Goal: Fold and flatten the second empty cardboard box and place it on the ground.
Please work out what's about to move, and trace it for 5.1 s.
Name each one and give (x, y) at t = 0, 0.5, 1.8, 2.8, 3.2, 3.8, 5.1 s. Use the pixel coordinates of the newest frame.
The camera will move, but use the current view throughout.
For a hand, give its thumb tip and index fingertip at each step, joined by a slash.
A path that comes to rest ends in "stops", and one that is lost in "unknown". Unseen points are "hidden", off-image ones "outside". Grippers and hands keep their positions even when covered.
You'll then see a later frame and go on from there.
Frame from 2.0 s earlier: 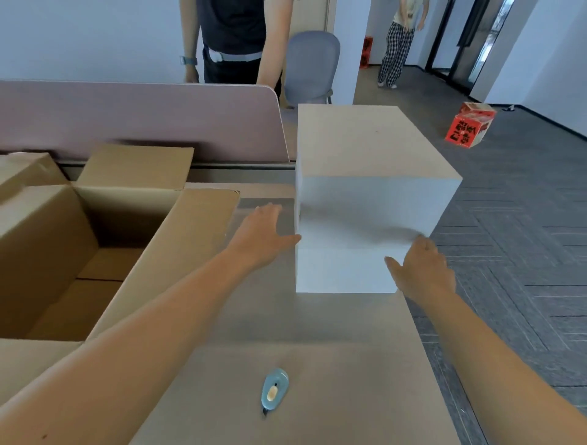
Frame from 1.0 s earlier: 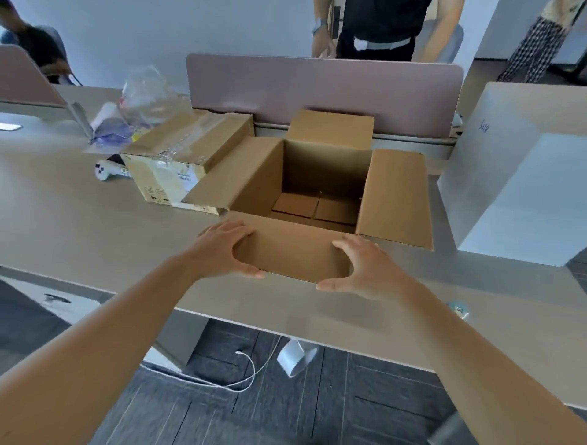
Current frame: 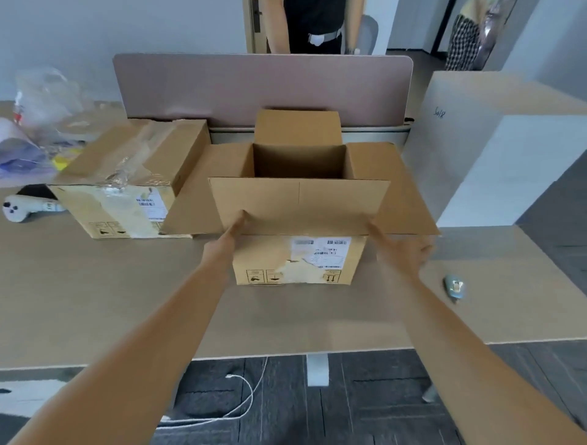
empty brown cardboard box: (298, 206) (299, 205) (298, 203) (299, 206) (310, 217) (314, 215) (323, 217)
left hand: (248, 209)/(237, 228) (247, 206)/(242, 223) (246, 226)/(243, 213) (252, 194)/(230, 169) (274, 207)/(245, 193) (304, 198)/(287, 169) (444, 286)/(443, 256)
right hand: (364, 216)/(423, 235) (343, 230)/(345, 242) (341, 232)/(340, 217) (331, 186)/(350, 177) (333, 194)/(346, 185) (362, 196)/(370, 183) (451, 289)/(453, 277)

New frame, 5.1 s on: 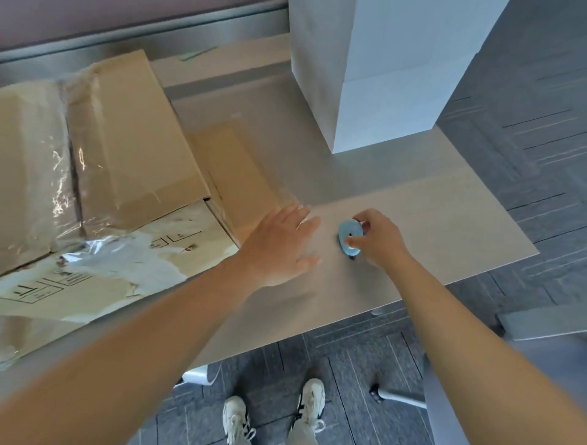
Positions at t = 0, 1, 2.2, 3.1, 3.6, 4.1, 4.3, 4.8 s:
empty brown cardboard box: (105, 197) (74, 204) (126, 172) (128, 173) (126, 173) (133, 185) (151, 207) (173, 215)
small blue box cutter: (349, 238) (270, 208) (277, 207) (254, 218) (246, 228) (306, 217) (327, 187) (167, 135)
left hand: (323, 248)/(324, 205) (118, 214)/(185, 149) (216, 192)/(251, 145) (223, 191)/(251, 147) (221, 191)/(251, 147) (242, 190)/(259, 146) (272, 190)/(278, 148) (55, 137)/(75, 103)
right hand: (346, 239)/(351, 221) (241, 201)/(251, 193) (262, 185)/(259, 176) (241, 199)/(227, 192) (229, 207)/(216, 205) (289, 195)/(280, 188) (308, 163)/(303, 152) (144, 120)/(136, 106)

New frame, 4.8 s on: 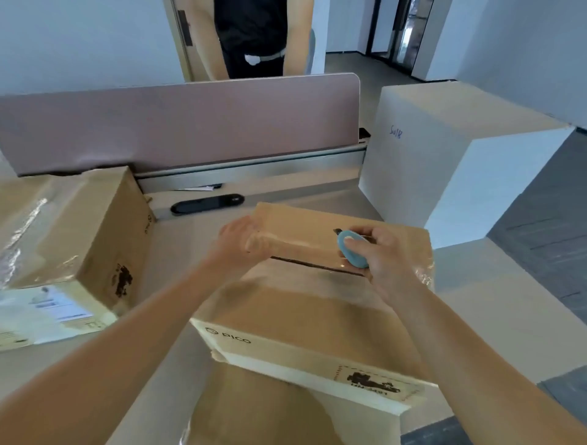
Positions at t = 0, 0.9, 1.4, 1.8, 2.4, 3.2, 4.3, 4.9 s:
empty brown cardboard box: (321, 303) (312, 298) (307, 295) (311, 296) (312, 297) (310, 291) (317, 283) (314, 280)
small blue box cutter: (353, 248) (251, 245) (248, 244) (252, 246) (300, 251) (355, 257) (413, 267) (434, 276)
left hand: (284, 246)/(263, 217) (237, 268)/(252, 225) (235, 265)/(251, 225) (234, 268)/(250, 226) (270, 272)/(273, 218) (281, 269)/(279, 221) (373, 285)/(365, 232) (398, 299)/(389, 243)
right hand: (341, 238)/(344, 231) (242, 243)/(238, 235) (241, 242)/(235, 237) (253, 246)/(243, 242) (291, 255)/(289, 243) (354, 259)/(346, 251) (414, 267)/(403, 260) (440, 273)/(420, 267)

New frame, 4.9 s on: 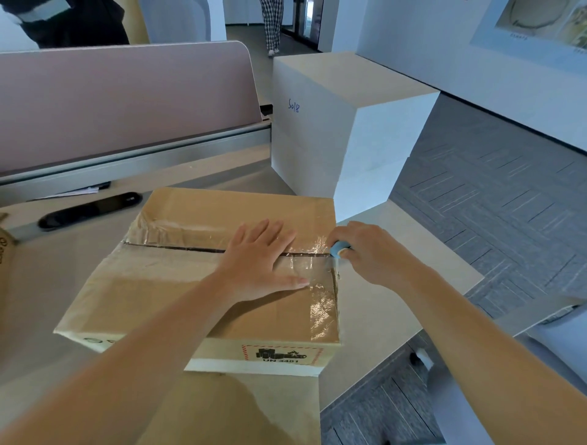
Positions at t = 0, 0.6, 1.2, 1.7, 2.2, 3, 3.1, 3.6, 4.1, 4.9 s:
empty brown cardboard box: (220, 280) (226, 287) (193, 297) (169, 318) (168, 302) (205, 283) (206, 274) (201, 265) (192, 268) (189, 268)
small blue box cutter: (339, 249) (305, 258) (205, 272) (160, 329) (180, 302) (305, 277) (310, 282) (305, 327) (285, 328) (275, 330)
left hand: (306, 281)/(297, 223) (248, 270)/(243, 213) (157, 289)/(144, 235) (170, 335)/(134, 265) (172, 320)/(135, 267) (268, 317)/(259, 251) (275, 298)/(263, 243) (285, 279)/(293, 252) (258, 314)/(295, 266) (260, 310)/(297, 269)
right hand: (344, 245)/(326, 243) (304, 242)/(316, 239) (218, 257)/(220, 252) (175, 296)/(183, 293) (190, 269)/(198, 264) (307, 255)/(316, 253) (313, 260)/(324, 260) (312, 307)/(317, 308) (293, 307)/(297, 299) (285, 312)/(279, 302)

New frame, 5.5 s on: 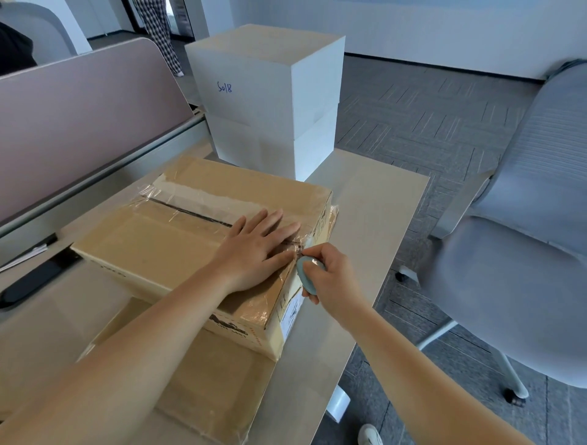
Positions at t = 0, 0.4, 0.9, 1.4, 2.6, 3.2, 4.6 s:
empty brown cardboard box: (213, 252) (205, 251) (207, 264) (236, 246) (234, 244) (239, 245) (240, 245)
small blue box cutter: (309, 273) (316, 279) (360, 187) (375, 215) (364, 237) stops
left hand: (295, 250)/(302, 217) (288, 256)/(294, 217) (300, 229)/(285, 197) (369, 238)/(343, 218) (259, 283)/(197, 259) (249, 273)/(209, 271) (224, 282)/(223, 296)
right hand: (306, 259)/(298, 255) (310, 264)/(303, 261) (346, 182)/(351, 174) (361, 217)/(356, 213) (287, 242)/(250, 211) (289, 220)/(255, 213) (274, 211)/(253, 203)

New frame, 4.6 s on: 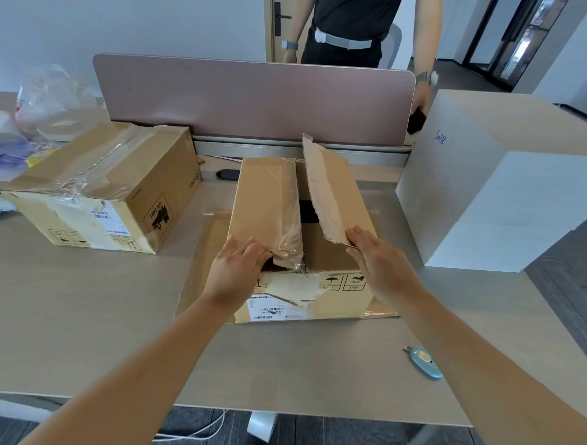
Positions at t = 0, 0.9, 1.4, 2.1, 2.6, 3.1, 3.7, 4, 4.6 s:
empty brown cardboard box: (303, 243) (300, 241) (296, 240) (297, 241) (298, 236) (300, 235) (291, 236) (274, 233) (274, 219)
left hand: (266, 250)/(263, 260) (257, 267)/(262, 264) (276, 252)/(266, 256) (270, 247)/(269, 259) (261, 232)/(262, 229) (241, 222)/(267, 194) (250, 240)/(210, 240) (235, 245)/(200, 228) (272, 225)/(255, 207)
right hand: (344, 244)/(346, 229) (344, 243)/(345, 228) (341, 240)/(342, 226) (342, 250)/(345, 243) (334, 240)/(336, 221) (360, 222)/(349, 206) (332, 247)/(367, 239) (304, 243)/(344, 224) (283, 215)/(302, 199)

